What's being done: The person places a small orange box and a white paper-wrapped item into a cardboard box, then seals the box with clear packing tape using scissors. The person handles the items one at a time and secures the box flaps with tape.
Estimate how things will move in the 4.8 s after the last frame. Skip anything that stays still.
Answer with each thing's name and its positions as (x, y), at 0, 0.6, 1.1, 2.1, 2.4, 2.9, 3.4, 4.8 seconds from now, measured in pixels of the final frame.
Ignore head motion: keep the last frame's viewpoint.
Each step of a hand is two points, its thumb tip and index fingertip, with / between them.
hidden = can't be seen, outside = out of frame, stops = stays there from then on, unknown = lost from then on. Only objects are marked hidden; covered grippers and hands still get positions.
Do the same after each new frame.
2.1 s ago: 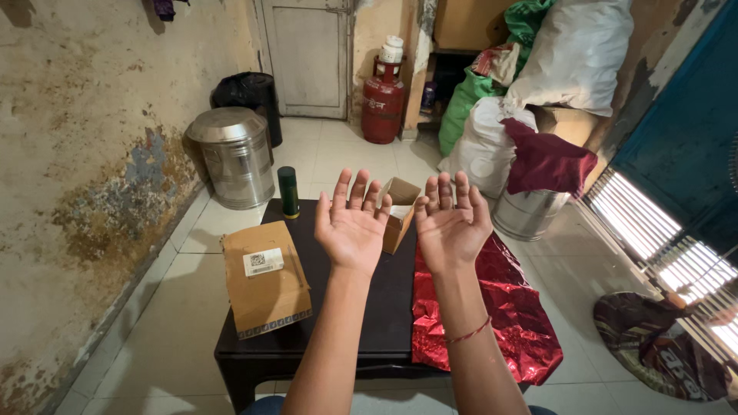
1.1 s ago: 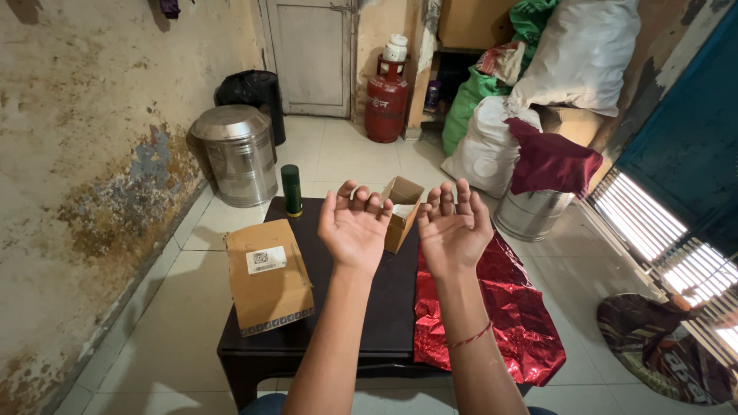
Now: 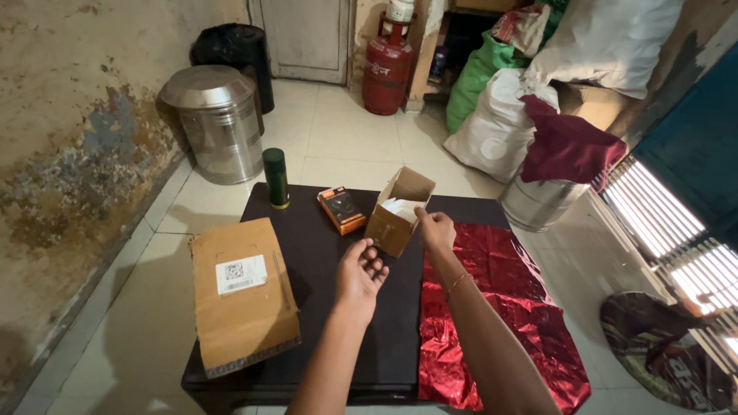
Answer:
small open cardboard box: (399, 213) (397, 213) (385, 290) (380, 285) (378, 284) (371, 282) (376, 330) (377, 277)
white paper sheet: (401, 209) (395, 214) (386, 284) (381, 276) (380, 278) (375, 286) (378, 273) (287, 252)
left hand: (363, 242)/(367, 244) (363, 244)/(362, 248) (358, 273)/(363, 265) (384, 324)/(352, 259) (384, 323)/(363, 282) (382, 320)/(358, 281) (373, 277)/(357, 234) (289, 282)/(257, 273)
right hand: (418, 211)/(422, 225) (424, 226)/(431, 222) (425, 284)/(428, 272) (405, 284)/(402, 261) (402, 285)/(404, 250) (396, 270)/(398, 259) (417, 239)/(405, 242) (385, 349)/(367, 304)

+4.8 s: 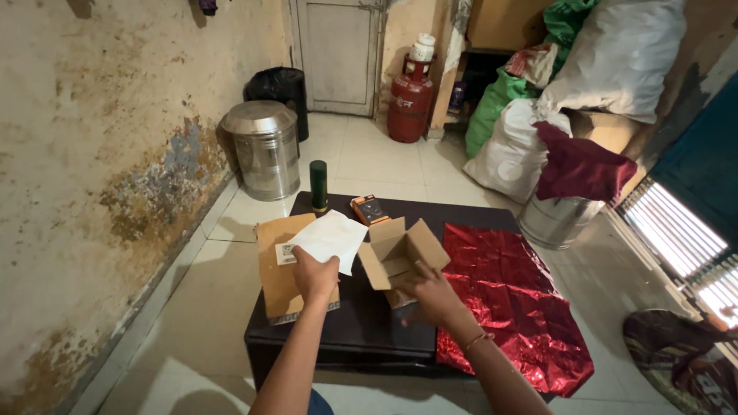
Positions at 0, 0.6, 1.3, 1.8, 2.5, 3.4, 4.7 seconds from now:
small open cardboard box: (402, 263) (477, 239) (657, 293) (628, 257) (489, 249) (403, 242) (394, 246)
left hand: (333, 259)/(307, 253) (436, 223)/(406, 193) (668, 289)/(636, 249) (600, 255)/(527, 238) (426, 240)/(441, 258) (382, 252)/(365, 260) (360, 193)/(380, 198)
right hand: (409, 323)/(395, 283) (496, 263)/(493, 263) (643, 328)/(650, 311) (599, 302)/(603, 287) (499, 242)/(520, 227) (383, 204)/(385, 201) (384, 228)/(394, 205)

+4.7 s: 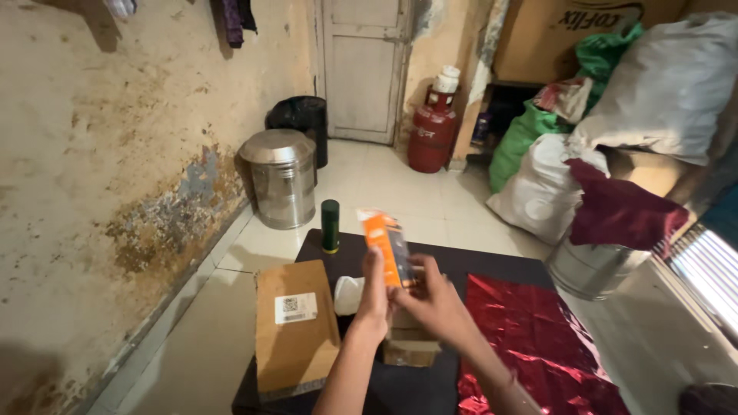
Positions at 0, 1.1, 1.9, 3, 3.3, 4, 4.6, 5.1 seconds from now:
small open cardboard box: (411, 341) (411, 341) (411, 341) (413, 329) (413, 328) (417, 325) (421, 334) (421, 325)
white paper sheet: (348, 295) (348, 295) (348, 295) (348, 295) (348, 295) (348, 295) (348, 295) (364, 287)
orange and black mouse box: (389, 252) (448, 319) (442, 329) (406, 316) (405, 321) (406, 329) (414, 328) (414, 328)
left hand: (372, 247)/(394, 249) (426, 304)/(462, 333) (416, 318)/(453, 329) (386, 332)/(387, 332) (387, 334)/(389, 335) (390, 339)/(392, 343) (390, 315)/(384, 316) (352, 289)/(349, 278)
right hand: (397, 292)/(411, 262) (479, 274)/(459, 264) (467, 310)/(459, 281) (407, 305)/(403, 286) (414, 298)/(414, 294) (411, 314)/(412, 316) (400, 287)/(401, 280) (406, 288)/(410, 285)

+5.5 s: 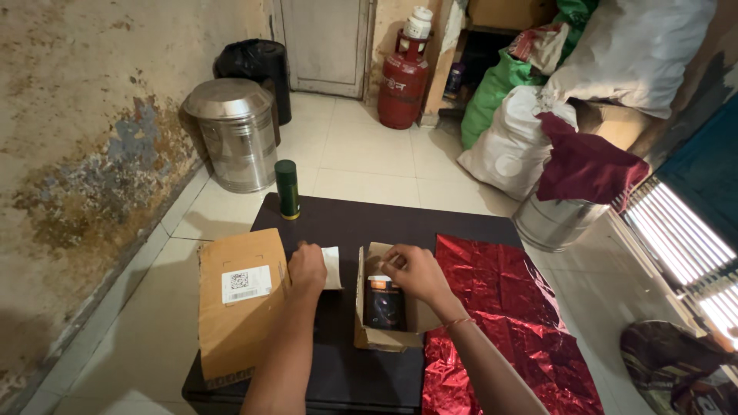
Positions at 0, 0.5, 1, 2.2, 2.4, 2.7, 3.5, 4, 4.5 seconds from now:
small open cardboard box: (392, 302) (387, 308) (393, 328) (388, 300) (387, 301) (390, 302) (389, 305) (390, 304) (384, 305)
white paper sheet: (329, 267) (329, 231) (390, 269) (375, 290) (373, 288) (376, 293) (382, 293) (371, 301) (365, 292)
left hand: (312, 263)/(310, 257) (307, 220)/(307, 212) (376, 252)/(372, 236) (357, 298)/(352, 293) (358, 296)/(353, 290) (360, 300)/(353, 294) (360, 305)/(359, 305) (361, 306)/(356, 302) (354, 307)/(350, 301)
right hand: (382, 266)/(385, 261) (392, 259)/(394, 247) (424, 256)/(422, 238) (372, 314)/(379, 307) (378, 305)/(373, 301) (386, 300)/(389, 273) (383, 294)/(384, 284) (371, 292)/(377, 287) (363, 311)/(363, 300)

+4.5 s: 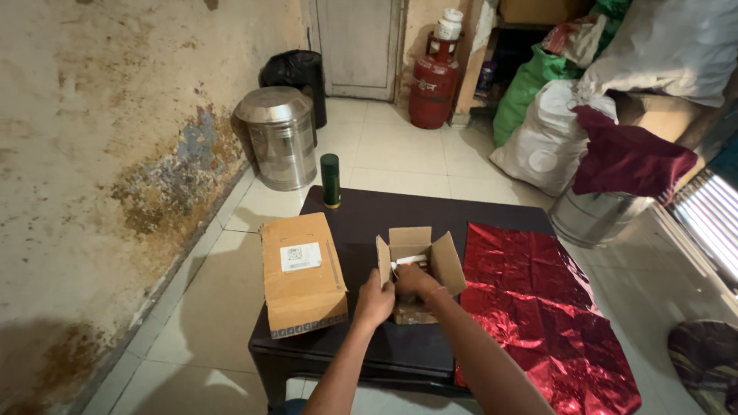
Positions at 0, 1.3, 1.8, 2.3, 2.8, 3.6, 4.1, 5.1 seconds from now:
small open cardboard box: (416, 276) (423, 293) (426, 295) (425, 291) (420, 319) (420, 319) (420, 319) (416, 292)
white paper sheet: (398, 270) (408, 287) (413, 282) (416, 276) (420, 270) (439, 295) (446, 301) (394, 305)
orange and black mouse box: (412, 267) (426, 297) (424, 298) (413, 304) hidden hidden hidden hidden
left hand: (389, 277)/(385, 273) (370, 295)/(366, 284) (398, 285)/(381, 267) (391, 297)/(398, 289) (416, 286)/(404, 258) (430, 298)/(410, 265) (431, 293)/(432, 286) (379, 295)/(375, 271)
right hand: (397, 286)/(396, 278) (458, 255)/(452, 257) (465, 244)/(463, 236) (400, 290)/(411, 280) (442, 256)/(447, 269) (455, 276)/(455, 268) (452, 290)/(455, 275) (430, 286)/(423, 278)

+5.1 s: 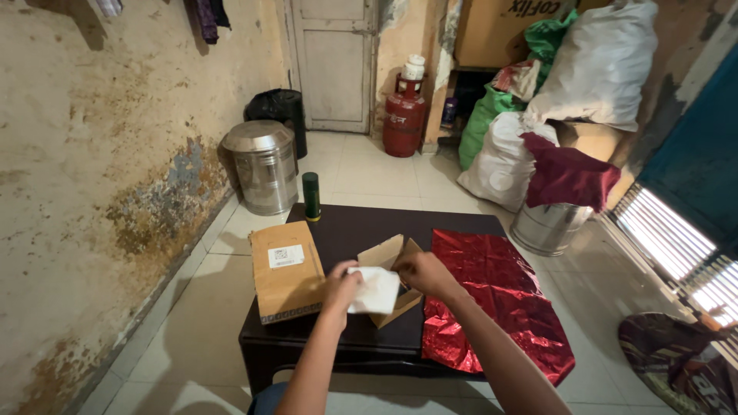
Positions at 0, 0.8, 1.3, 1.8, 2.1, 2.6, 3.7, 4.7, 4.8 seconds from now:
small open cardboard box: (392, 280) (392, 278) (400, 273) (386, 267) (380, 269) (372, 262) stops
white paper sheet: (374, 290) (377, 320) (375, 309) (369, 307) (365, 304) (383, 326) (376, 315) hidden hidden
orange and black mouse box: hidden hidden (394, 286) (378, 276) (401, 238) (402, 259) (413, 270) (438, 276) (437, 278)
left hand: (360, 281)/(357, 264) (370, 292)/(367, 287) (369, 283)/(368, 275) (359, 279)/(360, 268) (355, 278)/(352, 267) (391, 268)/(396, 269) (374, 260)/(381, 262) (383, 278)/(386, 260) (393, 282)/(403, 270)
right hand: (404, 274)/(398, 268) (384, 302)/(375, 291) (404, 280)/(384, 274) (388, 272)/(373, 264) (404, 237)/(417, 205) (418, 259)/(435, 236) (438, 263)/(434, 245) (464, 276)/(451, 259) (467, 278)/(459, 259)

